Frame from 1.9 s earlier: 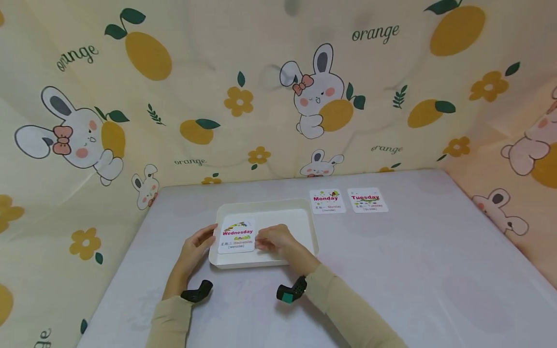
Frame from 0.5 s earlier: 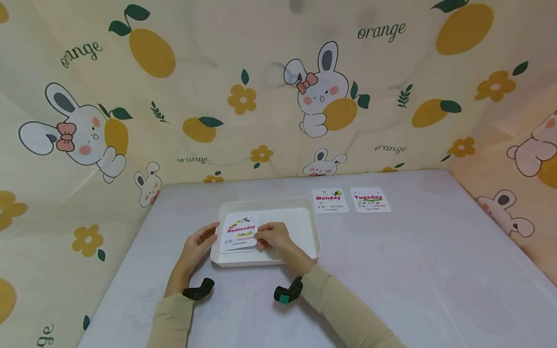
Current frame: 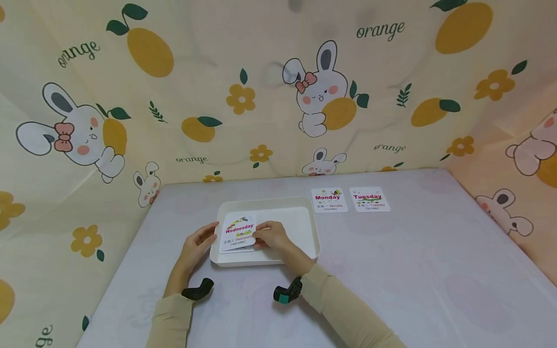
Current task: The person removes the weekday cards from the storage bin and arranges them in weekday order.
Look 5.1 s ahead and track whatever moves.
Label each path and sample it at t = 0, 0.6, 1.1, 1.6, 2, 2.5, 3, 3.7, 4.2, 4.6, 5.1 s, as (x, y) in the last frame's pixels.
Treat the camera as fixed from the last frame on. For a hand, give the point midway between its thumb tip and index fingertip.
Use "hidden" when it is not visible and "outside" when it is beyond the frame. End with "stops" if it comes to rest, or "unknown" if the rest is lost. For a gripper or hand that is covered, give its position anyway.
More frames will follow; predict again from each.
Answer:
Wednesday card: (238, 232) (241, 230) (247, 228) (255, 225) (264, 223) (281, 226) (299, 224) (315, 219) (329, 213) (341, 209) (354, 204)
right hand: (258, 233) (260, 230) (269, 228) (277, 227) (287, 224) (304, 226) (323, 226) (339, 220) (354, 215) (365, 213) (378, 209)

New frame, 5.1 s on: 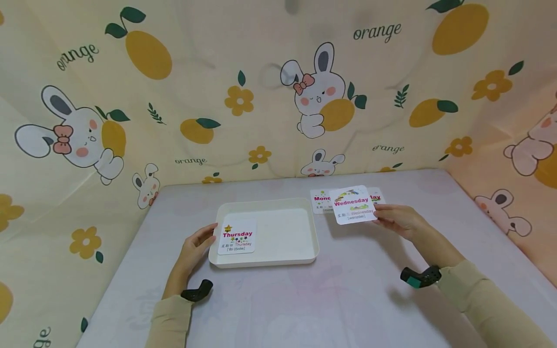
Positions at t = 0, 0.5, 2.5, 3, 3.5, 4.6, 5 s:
Wednesday card: (352, 205) (362, 202) hidden hidden (405, 193) (410, 199) (409, 199)

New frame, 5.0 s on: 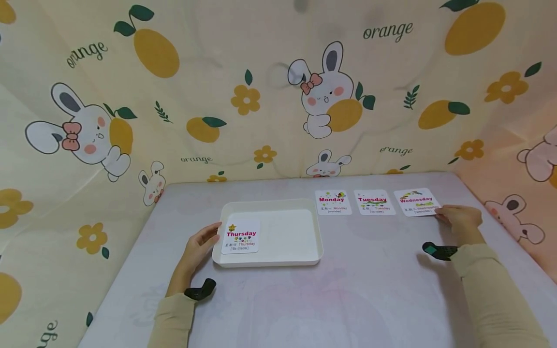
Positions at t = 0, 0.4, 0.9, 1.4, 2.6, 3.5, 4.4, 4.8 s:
right hand: (445, 206) (443, 207) (445, 209) (438, 206) (373, 212) (328, 231) (293, 236) (281, 235)

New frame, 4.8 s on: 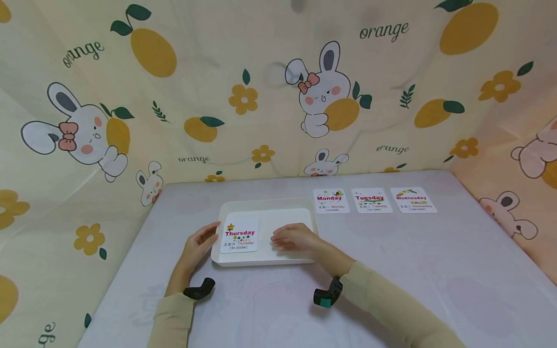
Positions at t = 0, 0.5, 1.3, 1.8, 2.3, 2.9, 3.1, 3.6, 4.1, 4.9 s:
Thursday card: (239, 235) (239, 235) (240, 235) (238, 233) (239, 235) (239, 233) (239, 232) (241, 233) (246, 232) (260, 229)
right hand: (279, 234) (271, 236) (264, 235) (259, 235) (260, 235) (260, 233) (260, 233) (263, 233) (269, 234) (284, 232)

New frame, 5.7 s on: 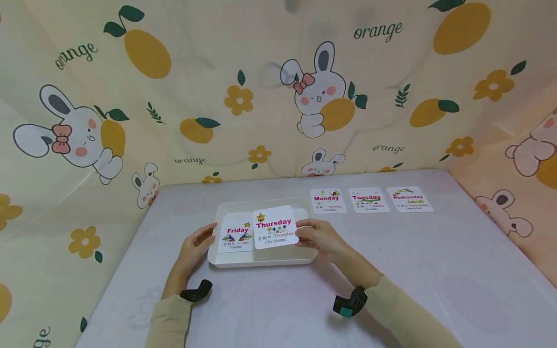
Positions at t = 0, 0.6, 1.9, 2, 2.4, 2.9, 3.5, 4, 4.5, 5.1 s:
Thursday card: (275, 227) (292, 226) (328, 224) (330, 225) (336, 227) (337, 230) (336, 234) stops
right hand: (300, 229) (318, 229) (351, 228) (353, 228) (358, 229) (360, 234) (360, 236) stops

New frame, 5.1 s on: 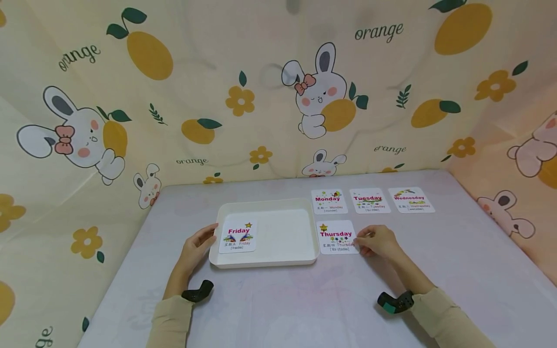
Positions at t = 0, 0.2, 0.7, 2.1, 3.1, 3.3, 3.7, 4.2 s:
right hand: (361, 241) (357, 240) (337, 237) (277, 237) (262, 233) (264, 232) (260, 233) (256, 234)

